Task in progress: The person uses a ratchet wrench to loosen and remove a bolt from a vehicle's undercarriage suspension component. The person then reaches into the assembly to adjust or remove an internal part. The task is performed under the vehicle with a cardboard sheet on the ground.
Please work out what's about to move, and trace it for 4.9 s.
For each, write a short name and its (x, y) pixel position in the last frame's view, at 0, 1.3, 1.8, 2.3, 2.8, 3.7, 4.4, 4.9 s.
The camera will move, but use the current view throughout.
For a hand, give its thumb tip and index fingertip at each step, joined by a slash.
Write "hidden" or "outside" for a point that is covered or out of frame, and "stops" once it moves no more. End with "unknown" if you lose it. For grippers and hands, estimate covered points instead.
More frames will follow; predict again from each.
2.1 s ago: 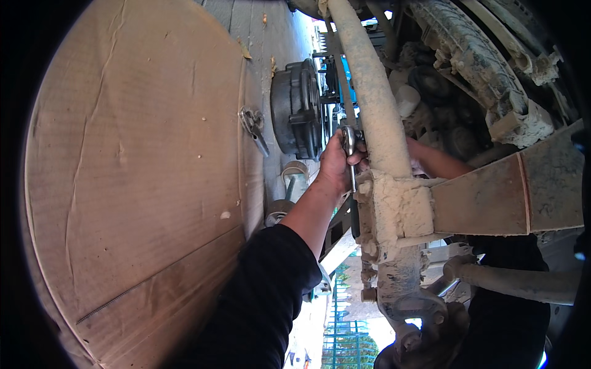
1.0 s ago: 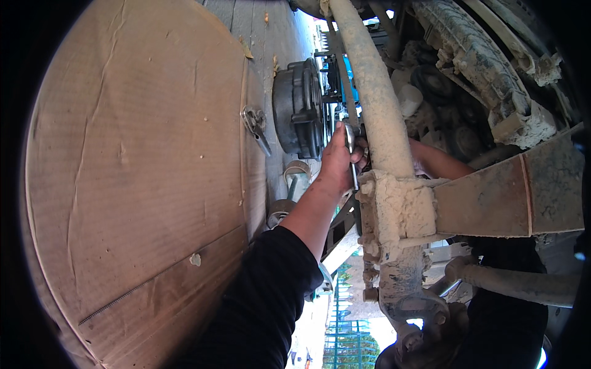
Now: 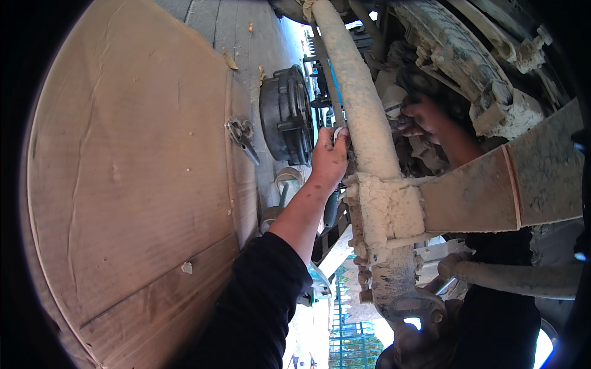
chrome ratchet wrench with dark grip: (332, 198) (335, 203) (347, 139) (342, 134) (327, 117) (343, 163) (337, 126) (344, 158)
chain filter wrench attachment: (397, 113) (347, 145) (399, 104) (397, 102) (396, 99) (395, 104) stops
left hand: (345, 130)/(342, 136) (338, 142)/(327, 139) (359, 143)/(347, 128) (344, 133)/(344, 136) (337, 112)/(344, 120) (353, 113)/(362, 115) (338, 130)/(331, 133) (349, 136)/(358, 136)
right hand: (403, 110)/(402, 104) (388, 156)/(378, 134) (408, 105)/(411, 88) (414, 100)/(415, 87) (410, 102)/(408, 94) (407, 98)/(406, 85) (402, 100)/(409, 84) (402, 97)/(407, 85)

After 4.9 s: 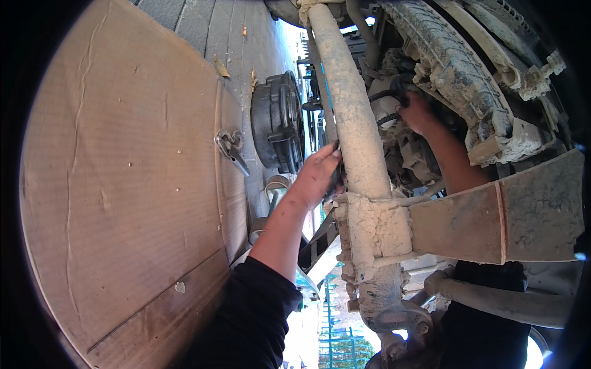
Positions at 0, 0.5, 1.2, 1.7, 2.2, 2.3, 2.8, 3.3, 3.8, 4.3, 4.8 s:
chrome ratchet wrench with dark grip: (334, 171) (328, 154) (335, 157) (338, 172) (335, 171) (336, 172) (325, 139) (337, 183) (330, 139) (333, 175) (337, 167)
left hand: (340, 149)/(349, 147) (333, 134)/(339, 133) (343, 156)/(348, 155) (355, 182)/(355, 168) (346, 177)/(349, 173) (343, 178)/(345, 174) (307, 152)/(313, 142) (348, 177)/(350, 181) (323, 144)/(323, 138) (344, 178)/(343, 171) (345, 175)/(344, 164)
right hand: (395, 107)/(401, 95) (397, 111)/(401, 99) (398, 120)/(393, 100) (361, 137)/(359, 122) (362, 120)/(353, 119) (361, 115)/(348, 118) (356, 120)/(347, 121) (353, 133)/(348, 118) (354, 133)/(351, 123) (363, 128)/(353, 131) (373, 155)/(372, 134)

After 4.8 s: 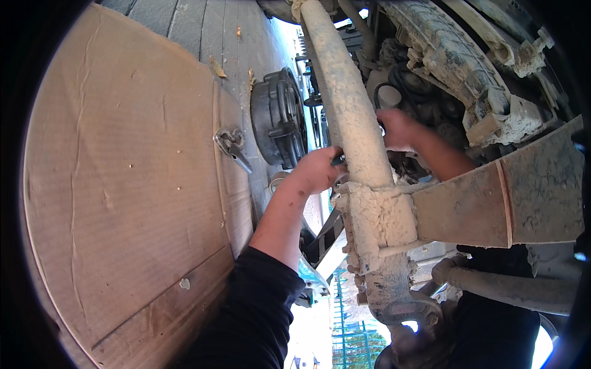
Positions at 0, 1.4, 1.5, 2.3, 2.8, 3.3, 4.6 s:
chrome ratchet wrench with dark grip: (339, 160) (390, 136) (390, 133) (389, 128) (390, 130) (388, 123) (386, 117)
chain filter wrench attachment: hidden (401, 138) (404, 128) (407, 123) (406, 124) (408, 116) (405, 111)
left hand: (347, 167)/(346, 156) (347, 161)/(349, 147) (349, 161)/(350, 147) (352, 155)/(355, 140) (352, 157)/(351, 142) (351, 151)/(349, 138) (346, 143)/(344, 129)
right hand: (375, 145)/(373, 125) (395, 139)/(403, 114) (395, 137)/(408, 119) (401, 131)/(412, 119) (399, 132)/(408, 120) (401, 128)/(409, 108) (395, 120)/(404, 109)

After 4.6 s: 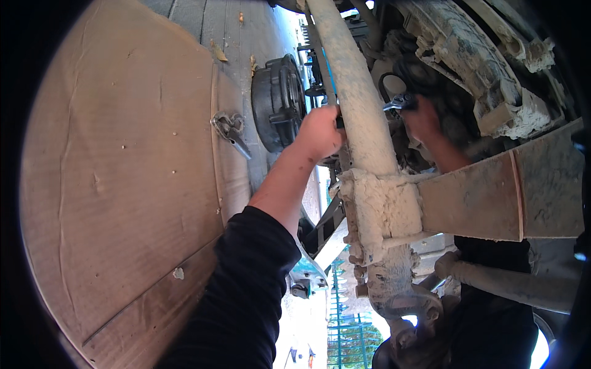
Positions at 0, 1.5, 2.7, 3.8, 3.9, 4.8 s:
chrome ratchet wrench with dark grip: (390, 106) (390, 105) (378, 87) (391, 105) (390, 106) (384, 95)
chain filter wrench attachment: (409, 101) (407, 97) (393, 93) (405, 97) (405, 97) (396, 95)
left hand: (349, 131)/(347, 117) (351, 136)/(342, 138) (320, 95)/(312, 70) (348, 142)/(343, 130) (356, 144)/(349, 131) (335, 112)/(318, 109)
right hand: (399, 110)/(408, 100) (401, 105)/(408, 90) (385, 97)/(396, 97) (398, 104)/(406, 90) (398, 103)/(406, 85) (393, 104)/(399, 88)

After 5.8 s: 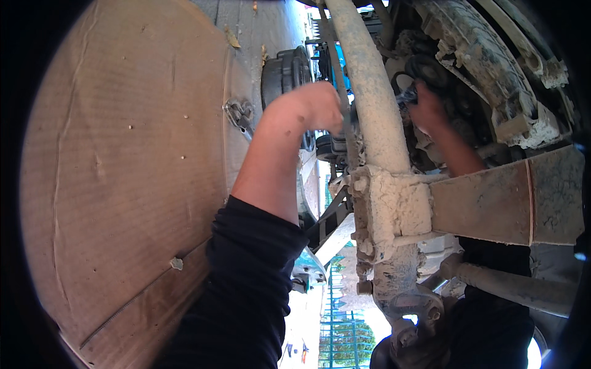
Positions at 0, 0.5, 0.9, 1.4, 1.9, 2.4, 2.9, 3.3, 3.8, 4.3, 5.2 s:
chrome ratchet wrench with dark grip: (400, 99) (396, 92) (402, 105) (405, 106) (405, 109) (401, 94) (338, 154) (304, 173) (307, 160) (306, 156) (301, 156)
chain filter wrench attachment: (412, 95) (408, 93) (415, 98) (418, 95) (418, 97) (409, 94) (300, 136) (267, 182) (266, 175) stops
left hand: (331, 131)/(330, 119) (326, 115)/(316, 106) (347, 145)/(341, 135) (351, 144)/(349, 132) (353, 152)/(347, 142) (361, 145)/(361, 137) (348, 161)/(352, 158) (319, 168)/(327, 170) (326, 154)/(340, 161) (322, 148)/(337, 148) (323, 142)/(331, 139)
right hand: (409, 100)/(414, 85) (403, 98)/(410, 88) (415, 104)/(417, 82) (414, 103)/(420, 81) (416, 102)/(419, 84) (409, 100)/(409, 76) (392, 124)/(392, 111) (406, 85)/(416, 72) (401, 93)/(398, 73) (400, 92)/(406, 78) (404, 92)/(398, 72)

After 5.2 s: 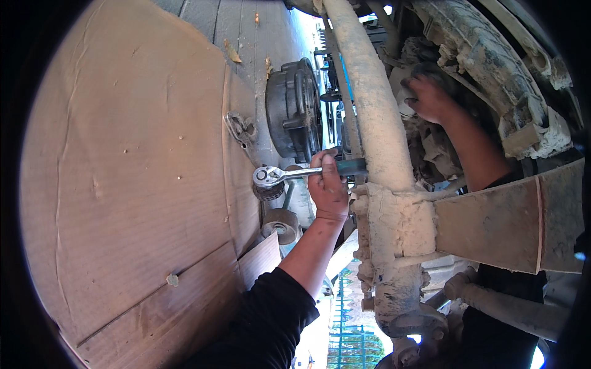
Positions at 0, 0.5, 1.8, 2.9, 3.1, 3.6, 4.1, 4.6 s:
chrome ratchet wrench with dark grip: (305, 172) (305, 174) (290, 181) stops
chain filter wrench attachment: (268, 190) (268, 190) (260, 171) stops
left hand: (327, 157)/(336, 153) (330, 161)/(339, 159) (313, 189)/(284, 186) (315, 151)/(301, 145) (314, 150)/(299, 145) (317, 156)/(304, 149) (312, 143)/(297, 139) (309, 140)/(298, 136)

